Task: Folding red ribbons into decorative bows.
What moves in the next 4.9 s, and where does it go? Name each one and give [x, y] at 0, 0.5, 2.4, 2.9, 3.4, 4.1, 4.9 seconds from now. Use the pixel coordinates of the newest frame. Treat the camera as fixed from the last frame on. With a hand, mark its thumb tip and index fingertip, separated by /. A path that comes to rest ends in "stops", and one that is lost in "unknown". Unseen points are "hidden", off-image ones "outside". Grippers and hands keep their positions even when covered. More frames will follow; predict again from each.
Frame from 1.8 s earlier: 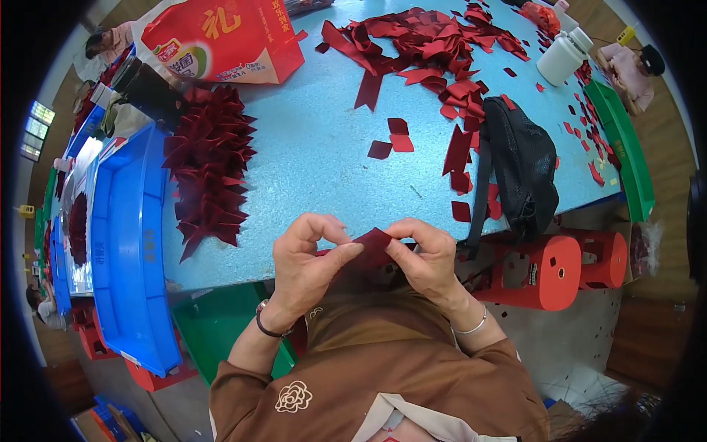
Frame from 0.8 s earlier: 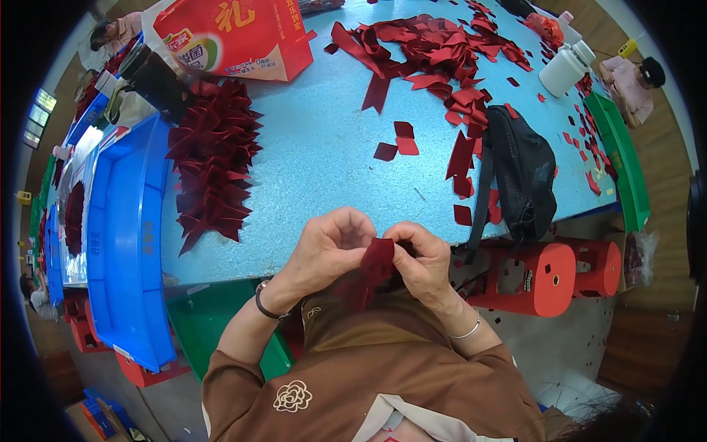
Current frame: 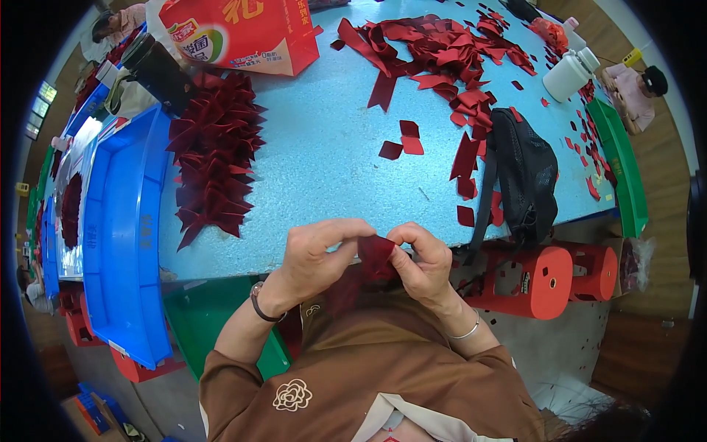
dark red ribbon bow: [373, 259] [384, 253] [367, 243] [367, 230] [374, 219] [376, 216] [370, 226]
left hand: [357, 236]/[365, 231] [375, 275]/[383, 254] [367, 239]/[372, 248] [368, 220]/[373, 224] [376, 220]/[383, 207] [377, 217]/[381, 210] [368, 223]/[374, 210]
right hand: [388, 246]/[392, 243] [393, 248]/[397, 241] [389, 217]/[382, 215] [372, 253]/[374, 254] [378, 234]/[381, 234] [377, 239]/[378, 234] [380, 248]/[376, 243]

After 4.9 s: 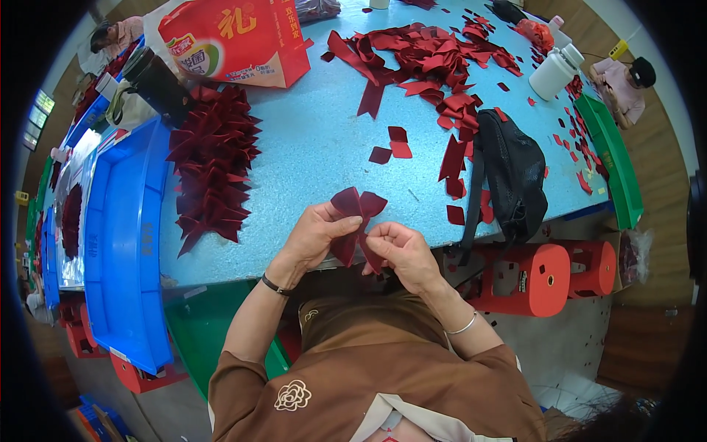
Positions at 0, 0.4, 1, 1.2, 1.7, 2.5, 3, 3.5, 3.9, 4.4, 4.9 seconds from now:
dark red ribbon bow: [360, 221] [358, 223] [362, 232] [362, 227] [372, 238] [381, 235] [368, 246] [369, 239] [361, 220] [370, 224] [368, 225]
left hand: [358, 218]/[364, 207] [353, 222]/[358, 209] [360, 231]/[367, 222] [358, 226]/[365, 221] [369, 249]/[375, 240] [369, 239]/[374, 236] [354, 237]/[355, 216] [351, 223]/[355, 218] [342, 205]/[349, 209] [361, 222]/[361, 216] [362, 227]/[360, 222]
right hand: [370, 241]/[366, 237] [370, 251]/[371, 245] [364, 251]/[360, 260] [361, 249]/[360, 259] [379, 224]/[380, 221] [386, 210]/[386, 218] [379, 256]/[382, 234] [376, 250]/[376, 240] [386, 232]/[381, 223] [382, 233]/[377, 230] [380, 234]/[373, 232]

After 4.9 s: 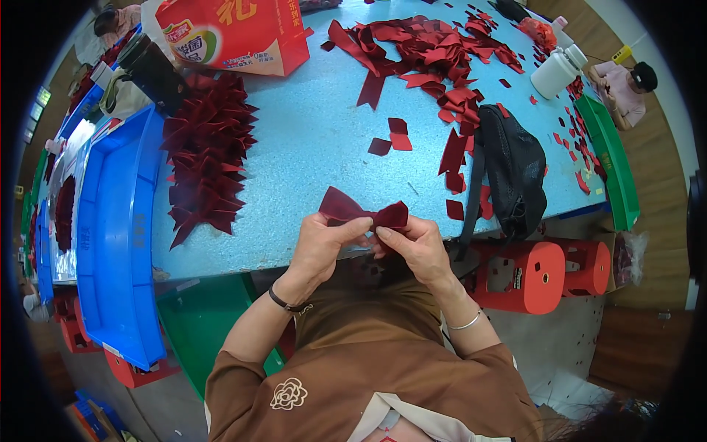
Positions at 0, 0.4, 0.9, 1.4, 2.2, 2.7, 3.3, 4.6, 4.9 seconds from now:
dark red ribbon bow: [370, 218] [361, 224] [358, 218] [356, 217] [359, 215] [362, 223] [460, 209] [349, 191] [341, 197]
left hand: [364, 220]/[362, 215] [366, 239]/[369, 229] [363, 224]/[363, 231] [359, 222]/[360, 229] [358, 216]/[362, 224] [365, 230]/[365, 223] [463, 227]/[458, 229] [329, 190]/[341, 200] [322, 202]/[332, 209]
right hand: [382, 228]/[375, 226] [374, 235]/[365, 234] [370, 234]/[362, 231] [368, 234]/[358, 230] [373, 235]/[361, 231] [390, 225]/[391, 201] [469, 210]/[467, 206] [353, 197]/[355, 186] [347, 196]/[349, 192]

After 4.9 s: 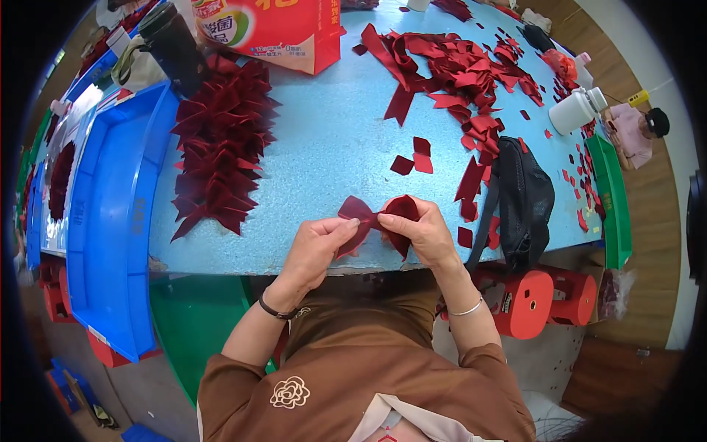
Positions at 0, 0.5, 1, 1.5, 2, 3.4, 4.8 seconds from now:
dark red ribbon bow: [374, 220] [377, 224] [377, 222] [365, 229] [357, 231] [358, 206] [373, 250]
left hand: [354, 222]/[362, 230] [369, 238]/[371, 232] [370, 234]/[375, 232] [352, 259]/[360, 258] [300, 254]/[301, 248] [346, 224]/[358, 197] [355, 257]/[361, 243]
right hand: [382, 220]/[382, 215] [378, 222]/[380, 217] [380, 218]/[380, 213] [370, 226]/[373, 220] [363, 227]/[365, 221] [371, 187]/[384, 197] [384, 263]/[391, 246]

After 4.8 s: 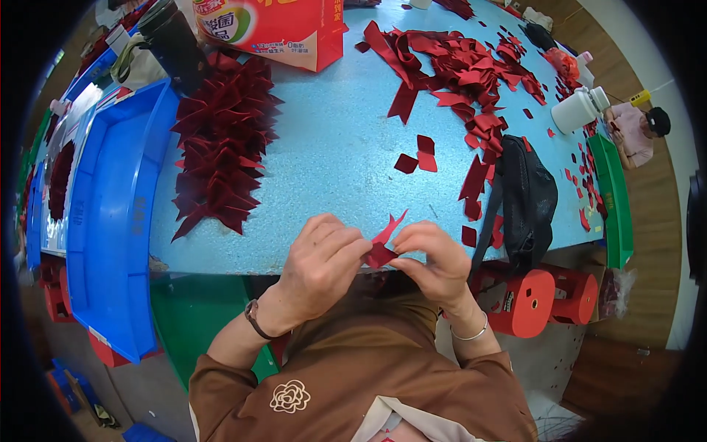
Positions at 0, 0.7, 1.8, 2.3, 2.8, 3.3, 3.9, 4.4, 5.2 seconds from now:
dark red ribbon bow: [379, 250] [395, 280] [368, 295] [357, 294] [349, 285] [350, 291] [358, 296] [374, 286] [378, 288]
left hand: [360, 258]/[366, 243] [371, 284]/[374, 276] [356, 282]/[356, 277] [358, 290]/[358, 274] [345, 279]/[345, 274] [346, 280]/[348, 271] [351, 285]/[356, 272] [356, 268]/[365, 257] [376, 277]/[379, 252]
right hand: [389, 264]/[397, 247] [405, 276]/[404, 281] [379, 287]/[381, 279] [372, 290]/[373, 285] [358, 298]/[359, 291] [350, 305]/[356, 275] [362, 304]/[374, 293] [368, 304]/[366, 283] [378, 301]/[381, 293]

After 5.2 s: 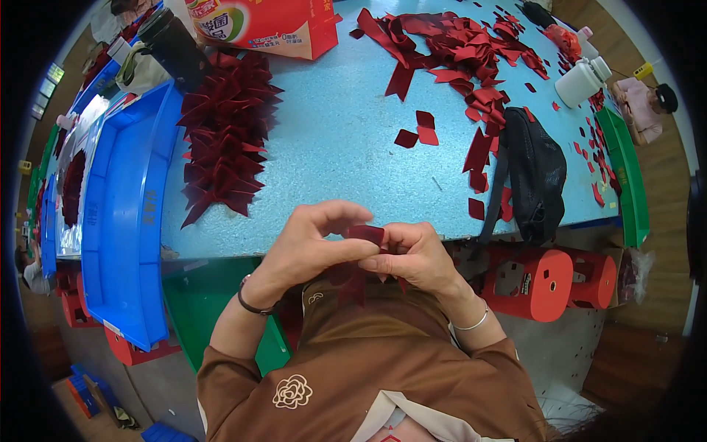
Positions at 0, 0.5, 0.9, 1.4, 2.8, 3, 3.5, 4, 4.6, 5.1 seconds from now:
dark red ribbon bow: [363, 249] [360, 245] [370, 237] [369, 241] [393, 222] [384, 225] [375, 219] [378, 215] [385, 215] [380, 206]
left hand: [359, 235]/[363, 213] [367, 222]/[366, 225] [364, 213]/[367, 201] [374, 215]/[374, 212] [355, 227]/[346, 201] [369, 234]/[353, 207] [353, 216]/[345, 202] [349, 203]/[337, 176] [368, 207]/[373, 203] [365, 187]/[369, 184]
right hand: [365, 262]/[369, 256] [358, 253]/[370, 252] [372, 239]/[380, 243] [368, 246]/[374, 247] [400, 213]/[395, 212] [392, 214]/[388, 213] [376, 227]/[378, 215] [377, 221]/[381, 210] [380, 220]/[384, 210] [387, 198]/[381, 203]

